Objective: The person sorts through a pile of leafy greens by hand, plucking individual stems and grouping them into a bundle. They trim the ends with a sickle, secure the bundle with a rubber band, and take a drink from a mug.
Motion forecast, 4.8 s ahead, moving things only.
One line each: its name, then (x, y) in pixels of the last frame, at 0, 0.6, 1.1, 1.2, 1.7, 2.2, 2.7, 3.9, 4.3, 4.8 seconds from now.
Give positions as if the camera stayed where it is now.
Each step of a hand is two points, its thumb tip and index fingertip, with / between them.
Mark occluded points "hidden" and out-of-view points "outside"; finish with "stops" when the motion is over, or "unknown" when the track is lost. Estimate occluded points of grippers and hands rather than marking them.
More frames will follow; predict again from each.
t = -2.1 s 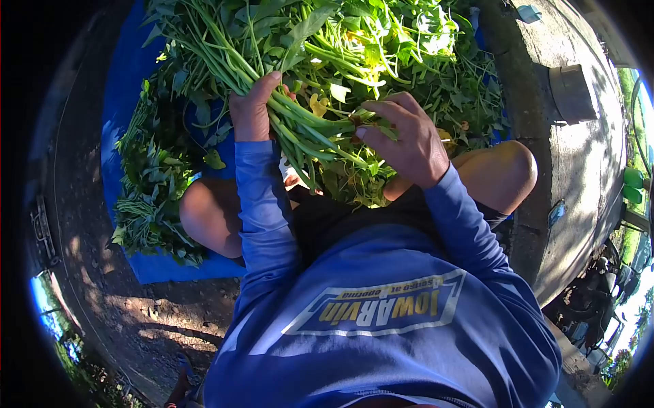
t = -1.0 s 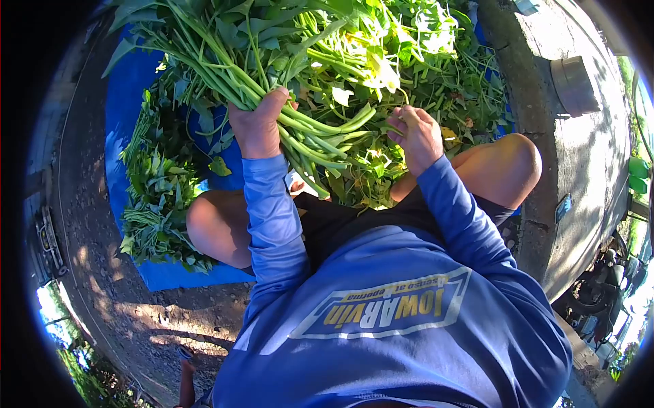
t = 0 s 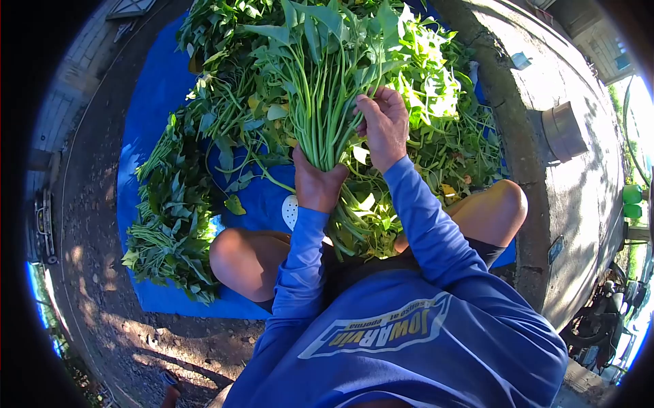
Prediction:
bundle of leafy green stems: (323, 128) (282, 132) (289, 126) (290, 128) (300, 126) (300, 126) (317, 127) (223, 151) (238, 143) (256, 135)
single leafy green stem: hidden hidden (398, 93) (402, 91) (428, 82) (425, 64) (342, 113) hidden hidden hidden
single leafy green stem: hidden hidden hidden hidden hidden hidden hidden (355, 106) (382, 51) outside
left hand: (341, 165)/(309, 139) (319, 161)/(310, 145) (322, 152)/(305, 136) (322, 153)/(305, 136) (329, 155)/(313, 137) (335, 155)/(314, 137) (350, 150)/(326, 135) (260, 151)/(248, 144) (276, 152)/(266, 143) (292, 148)/(277, 136)
right hand: (364, 98)/(372, 94) (292, 89)/(289, 81) (389, 96)/(392, 99) (399, 87)/(397, 88) (432, 75)/(416, 76) (427, 82)/(430, 69) (367, 154)/(367, 142) (356, 126)/(358, 116) (390, 57)/(385, 55) (458, 4)/(444, 4)

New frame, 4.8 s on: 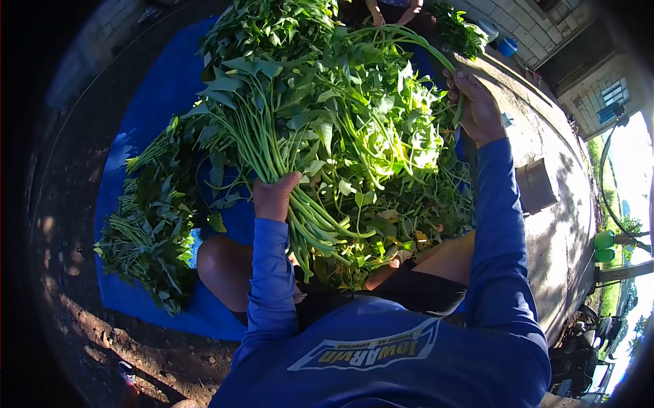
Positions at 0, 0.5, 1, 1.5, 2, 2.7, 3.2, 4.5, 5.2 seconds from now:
bundle of leafy green stems: (266, 155) (289, 152) (299, 163) (296, 158) (282, 104) (249, 100) (256, 116) (291, 130) (293, 148)
single leafy green stem: (429, 49) (342, 123) (321, 166) hidden hidden hidden hidden hidden hidden
left hand: (296, 173)/(283, 161) (320, 171)/(310, 166) (326, 175)/(316, 171) (324, 175)/(315, 164) (308, 123)/(305, 123) (268, 118)/(264, 117) (276, 139)/(272, 139) (310, 153)/(292, 141) (314, 162)/(306, 156)
right hand: (457, 73)/(445, 72) (367, 151)/(368, 146) (340, 199)/(342, 202) (333, 197)/(325, 191) (354, 223)/(347, 210) (376, 217)/(378, 201) (400, 149)/(401, 150) (364, 130)/(363, 121) (317, 190)/(317, 183)

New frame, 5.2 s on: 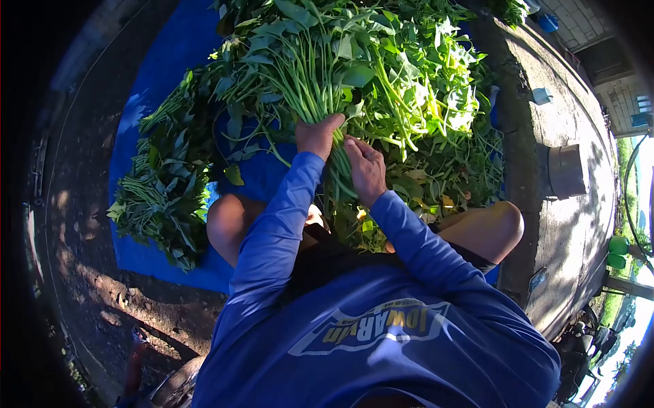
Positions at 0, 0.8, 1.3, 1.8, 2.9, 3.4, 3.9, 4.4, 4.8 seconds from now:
bundle of leafy green stems: (317, 98) (286, 77) (289, 74) (304, 73) (326, 85) (324, 90) (307, 86) (300, 75) (285, 75)
single leafy green stem: hidden (389, 67) (463, 17) (480, 36) (362, 65) hidden hidden hidden hidden
left hand: (341, 114)/(332, 106) (320, 99)/(308, 85) (315, 98)/(300, 83) (327, 106)/(317, 87) (348, 111)/(341, 97) (353, 113)/(348, 100) (330, 99)/(335, 93) (325, 92)/(327, 85) (303, 84)/(320, 81)
right hand: (343, 145)/(343, 137) (388, 88)/(393, 84) (463, 29)/(451, 27) (477, 54)/(476, 51) (357, 92)/(365, 74) (345, 93)/(352, 73) (396, 164)/(394, 153) (388, 198)/(382, 196) (413, 203)/(414, 192)

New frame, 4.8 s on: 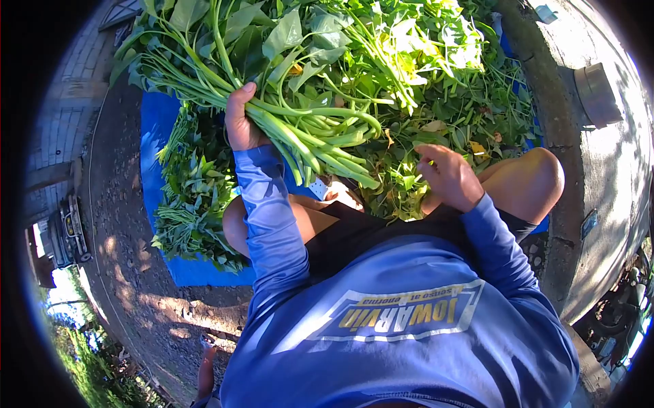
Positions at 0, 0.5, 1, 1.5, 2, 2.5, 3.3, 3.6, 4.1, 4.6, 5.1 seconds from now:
bundle of leafy green stems: (227, 84) (232, 90) (232, 88) (241, 81) (241, 87) (231, 93) (210, 100) (219, 92) (248, 82) (270, 75) (284, 89)
single leafy green stem: hidden hidden hidden hidden hidden hidden hidden hidden (396, 41) outside (290, 21)
left hand: (245, 84)/(267, 71) (238, 96)/(271, 83) (243, 87)/(275, 75) (274, 79)/(271, 72) (276, 85)/(264, 81) (259, 86)/(257, 81) (234, 89)/(240, 88) (238, 87)/(245, 87) (281, 92)/(280, 86) (302, 86)/(307, 84) (316, 89)/(325, 89)
right hand: (421, 162)/(421, 150) (371, 174)/(342, 168) (395, 168)/(392, 164) (336, 154)/(326, 138) (328, 132)/(327, 112) (323, 151)/(306, 128) (382, 223)/(381, 215) (399, 89)/(399, 84) (392, 39)/(388, 36) (411, 19)/(416, 1) (323, 53)/(320, 34)

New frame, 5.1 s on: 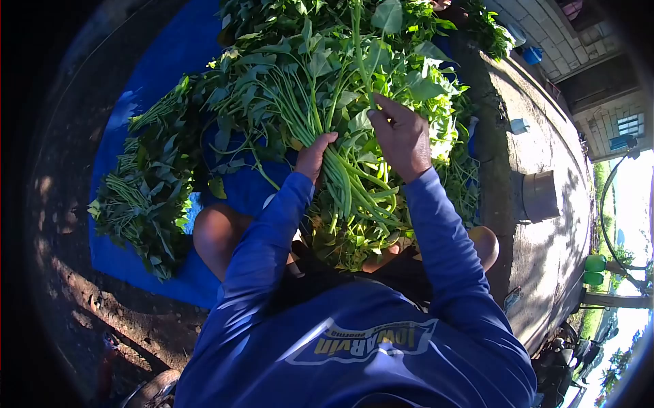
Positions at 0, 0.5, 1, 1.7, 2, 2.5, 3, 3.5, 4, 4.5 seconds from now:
bundle of leafy green stems: (305, 122) (308, 125) (302, 116) (282, 40) (281, 42) (300, 47) (296, 48) (321, 57) (315, 58) (316, 61)
left hand: (332, 136)/(336, 138) (332, 140)/(324, 133) (324, 134)/(323, 137) (296, 52)/(307, 56) (287, 55)/(306, 65) (308, 67)/(322, 68) (315, 61)/(327, 64) (343, 76)/(343, 70) (324, 73)/(339, 76) (330, 75)/(342, 76)
right hand: (374, 115)/(376, 99) (332, 158)/(331, 151) (329, 162)/(335, 145) (426, 139)/(424, 130) (430, 125)/(428, 113) (418, 113)/(424, 100) (374, 155)/(375, 134) (370, 197)/(378, 183) (391, 162)/(389, 142) (366, 148)/(354, 130)

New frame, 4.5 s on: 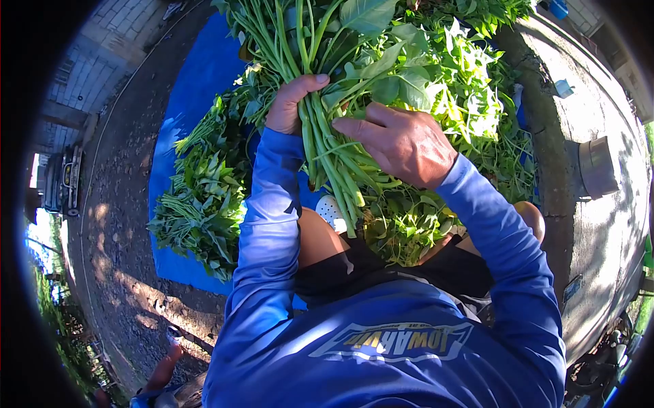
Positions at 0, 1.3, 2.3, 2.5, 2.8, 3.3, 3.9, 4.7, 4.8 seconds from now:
bundle of leafy green stems: (300, 66) (327, 77) (252, 81) (253, 77) (250, 81) (258, 82) (304, 84) (327, 121) (330, 120)
single leafy green stem: hidden hidden hidden (410, 106) (422, 91) (466, 39) (410, 13) (359, 84) (386, 68)
left hand: (318, 76)/(333, 73) (349, 87)/(355, 79) (265, 85)/(273, 87) (268, 78)/(279, 84) (269, 82)/(274, 84) (275, 86)/(280, 87) (333, 100)/(337, 100) (356, 134)/(360, 135) (360, 137)/(361, 136)
right hand: (371, 143)/(349, 127) (372, 173)/(361, 171) (425, 149)/(425, 146) (412, 122)/(416, 113) (422, 93)/(419, 92) (474, 43)/(459, 41) (435, 63)/(433, 37) (390, 122)/(383, 100) (405, 96)/(400, 72)

